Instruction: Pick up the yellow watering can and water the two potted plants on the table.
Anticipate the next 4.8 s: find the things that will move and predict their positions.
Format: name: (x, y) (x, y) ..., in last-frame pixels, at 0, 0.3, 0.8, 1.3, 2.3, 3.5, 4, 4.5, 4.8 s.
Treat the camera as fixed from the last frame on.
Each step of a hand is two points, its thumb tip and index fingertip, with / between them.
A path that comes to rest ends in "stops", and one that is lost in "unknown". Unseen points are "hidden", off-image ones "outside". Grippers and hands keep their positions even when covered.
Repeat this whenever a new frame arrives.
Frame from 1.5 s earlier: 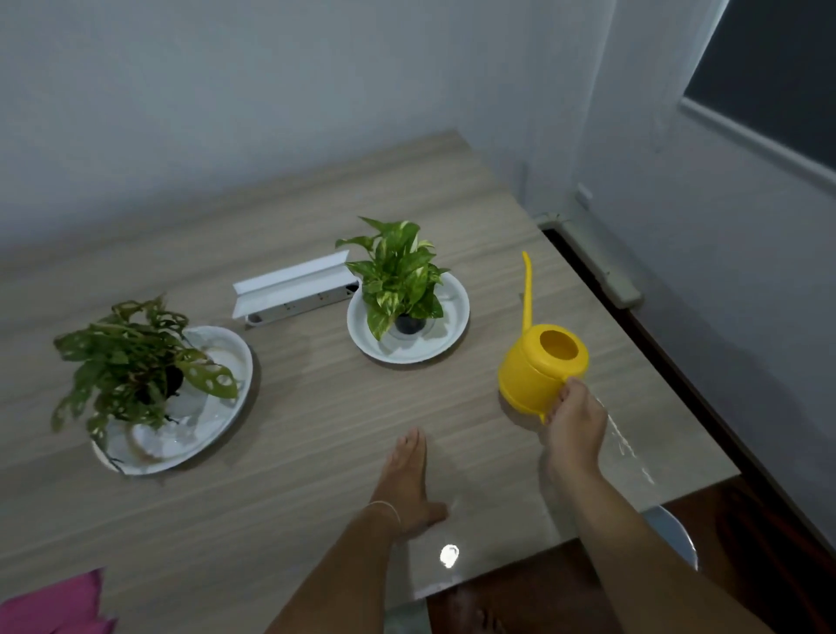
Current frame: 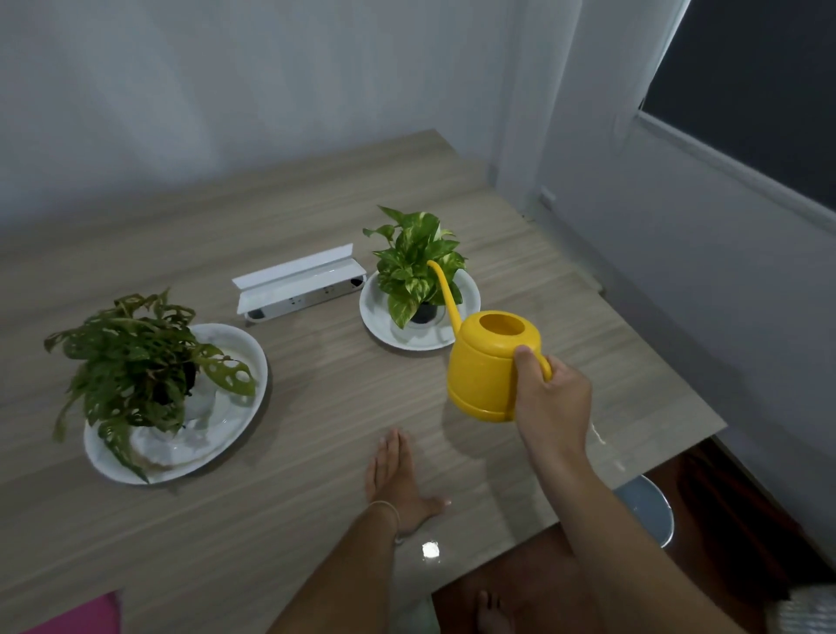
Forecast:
yellow watering can: (491, 363) (498, 378) (500, 387) (506, 376) (504, 372) (482, 349) (500, 375) (495, 338) (472, 336)
right hand: (525, 347)/(526, 388) (534, 359)/(540, 405) (535, 361)/(525, 406) (545, 344)/(535, 390) (542, 338)/(538, 387) (515, 320)/(517, 369) (536, 346)/(529, 393) (533, 307)/(551, 355) (509, 305)/(509, 356)

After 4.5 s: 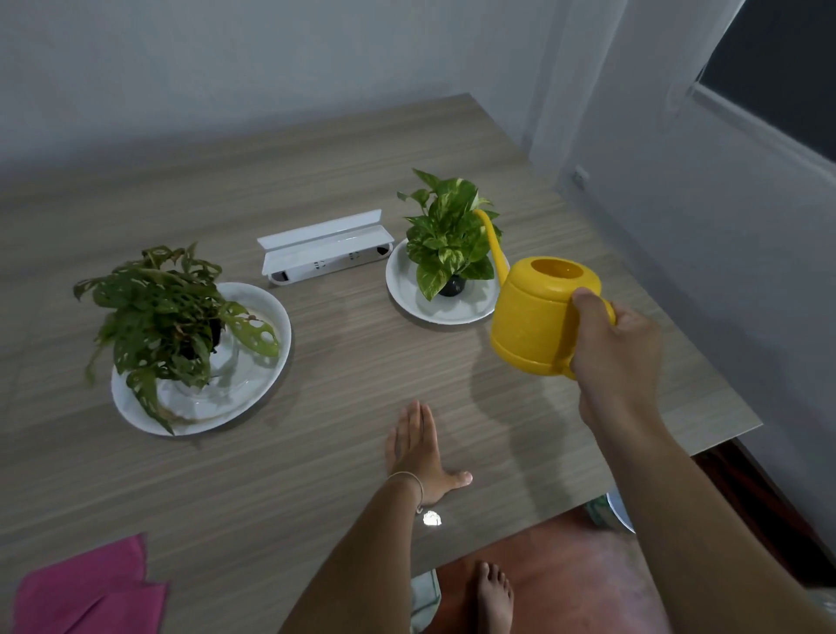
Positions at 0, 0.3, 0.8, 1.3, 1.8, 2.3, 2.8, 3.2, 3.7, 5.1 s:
yellow watering can: (542, 314) (518, 310) (515, 345) (415, 365) (223, 403) (162, 413) (161, 440) (178, 450) (151, 399) (153, 440)
left hand: (472, 473)/(420, 403) (470, 474)/(420, 404) (461, 474)/(418, 405) (315, 474)/(265, 433) (245, 528)/(180, 486) (259, 546)/(184, 489) stops
right hand: (586, 284)/(602, 336) (559, 280)/(557, 333) (554, 317)/(562, 368) (452, 347)/(460, 401) (258, 367)/(281, 421) (196, 366)/(218, 400) (199, 385)/(218, 439) (216, 393)/(231, 438) (177, 341)/(179, 394) (178, 384)/(216, 422)

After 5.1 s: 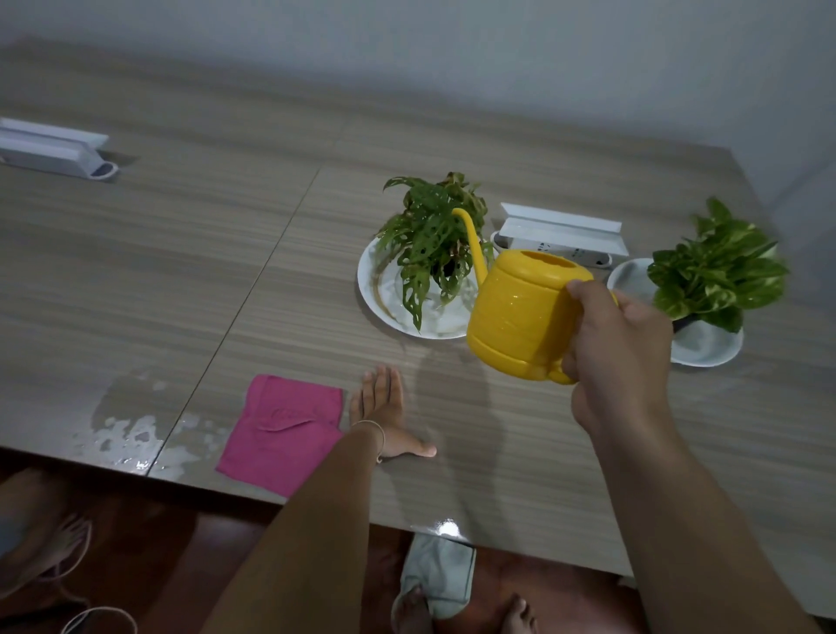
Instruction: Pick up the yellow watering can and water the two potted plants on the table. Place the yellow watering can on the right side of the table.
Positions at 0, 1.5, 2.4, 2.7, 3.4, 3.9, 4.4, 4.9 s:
yellow watering can: (526, 314) (540, 261) (507, 281) (513, 275) (564, 322) (632, 367) (756, 429) outside
left hand: (435, 453)/(390, 370) (436, 452)/(391, 369) (434, 451)/(392, 368) (433, 453)/(391, 368) (444, 446)/(391, 366) (447, 441)/(392, 366) (482, 472)/(460, 426) (699, 468)/(679, 409)
right hand: (574, 280)/(608, 323) (595, 198)/(614, 230) (556, 230)/(576, 260) (567, 234)/(578, 266) (619, 309)/(641, 352) (678, 370)/(678, 421) (791, 459)/(775, 492) outside

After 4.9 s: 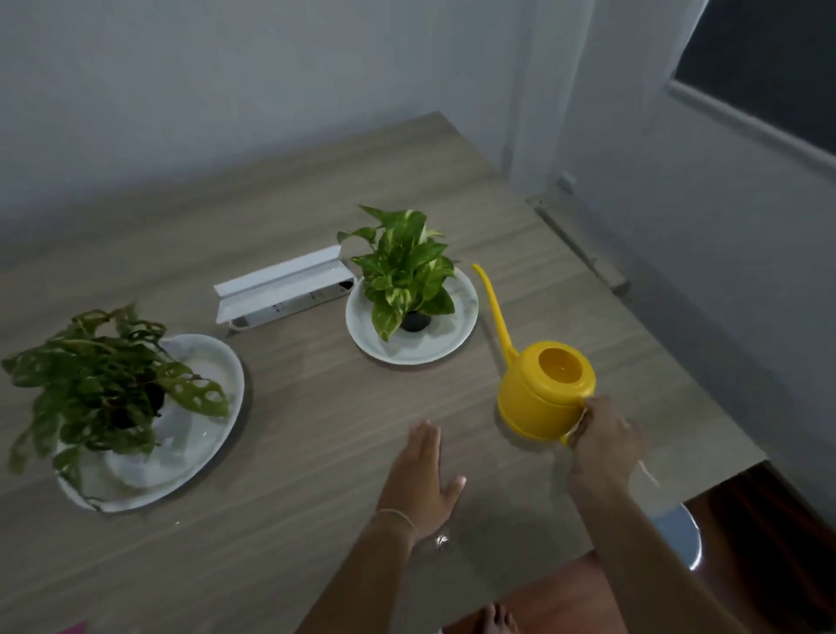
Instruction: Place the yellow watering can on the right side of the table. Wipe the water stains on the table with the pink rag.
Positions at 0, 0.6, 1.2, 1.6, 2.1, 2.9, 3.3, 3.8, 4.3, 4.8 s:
yellow watering can: (545, 388) (560, 345) (552, 346) (553, 344) (559, 336) stops
pink rag: (74, 629) (74, 629) (74, 629) (74, 629) (74, 629) outside outside (66, 633) (138, 607) (346, 521)
left hand: (464, 471)/(433, 418) (507, 475)/(459, 397) (509, 475)/(459, 397) (509, 477)/(459, 398) (462, 468)/(420, 409) outside outside outside outside (202, 551)/(191, 518)
right hand: (586, 396)/(573, 421) (589, 344)/(588, 369) (573, 358)/(579, 379) (573, 358)/(572, 378) (484, 482)/(492, 467) outside/(119, 624) outside outside outside (266, 583)/(283, 513)

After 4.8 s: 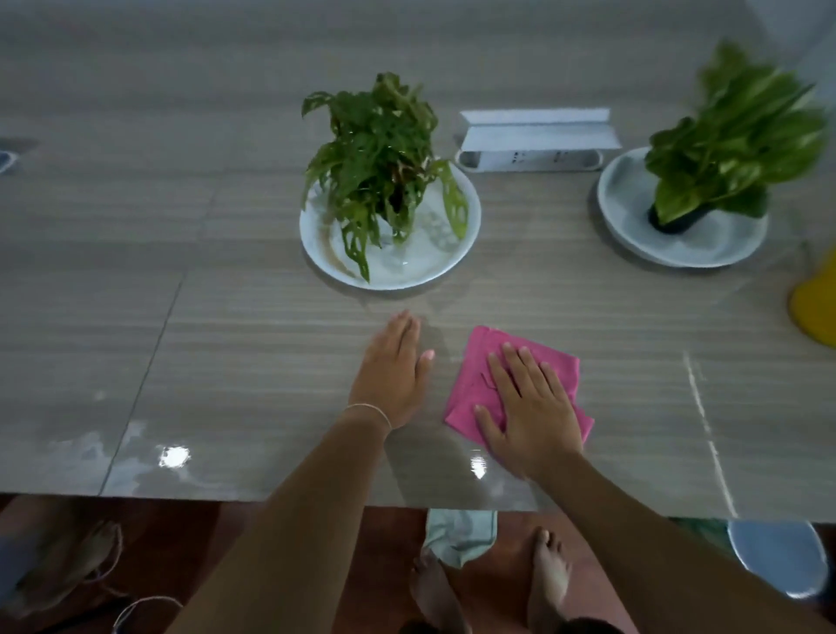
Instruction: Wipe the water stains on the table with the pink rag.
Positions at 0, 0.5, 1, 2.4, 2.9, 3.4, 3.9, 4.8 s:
pink rag: (519, 392) (800, 415) (798, 418) (525, 225) (502, 299) (418, 433) (268, 407) (241, 263)
left hand: (425, 352)/(413, 320) (633, 370)/(612, 339) (637, 372)/(617, 339) (420, 351)/(401, 320) (420, 354)/(402, 321) (311, 393)/(307, 360) (215, 391)/(205, 365) (224, 390)/(209, 360)
right hand: (478, 404)/(496, 353) (720, 414)/(750, 376) (714, 412)/(752, 381) (489, 238)/(510, 208) (477, 308)/(499, 270) (408, 434)/(443, 382) (276, 412)/(304, 358) (240, 268)/(260, 231)

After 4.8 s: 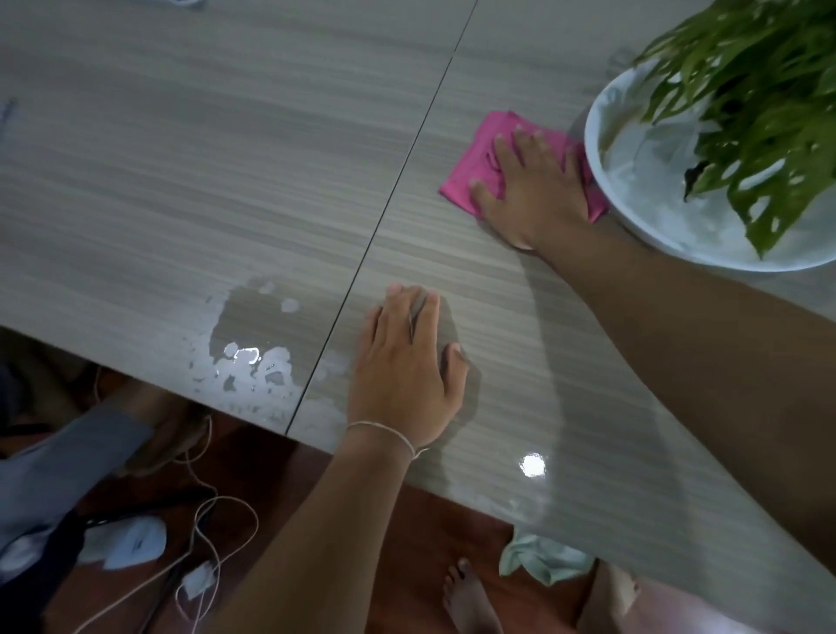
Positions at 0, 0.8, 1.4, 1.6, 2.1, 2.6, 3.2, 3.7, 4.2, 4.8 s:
pink rag: (522, 174) (573, 437) (567, 438) (396, 384) (312, 269) (485, 243) (803, 401) outside outside outside
left hand: (448, 345)/(428, 298) (442, 339)/(425, 297) (365, 328)/(379, 294) (255, 324)/(269, 286) (201, 341)/(210, 296) (339, 337)/(334, 308) (645, 341)/(617, 302) (791, 404)/(773, 355) (799, 403)/(778, 342) outside
right hand: (476, 183)/(503, 139) (510, 462)/(530, 389) (502, 459)/(533, 388) (334, 409)/(363, 338) (248, 287)/(275, 229) (433, 245)/(464, 197) (733, 400)/(760, 341) outside outside outside

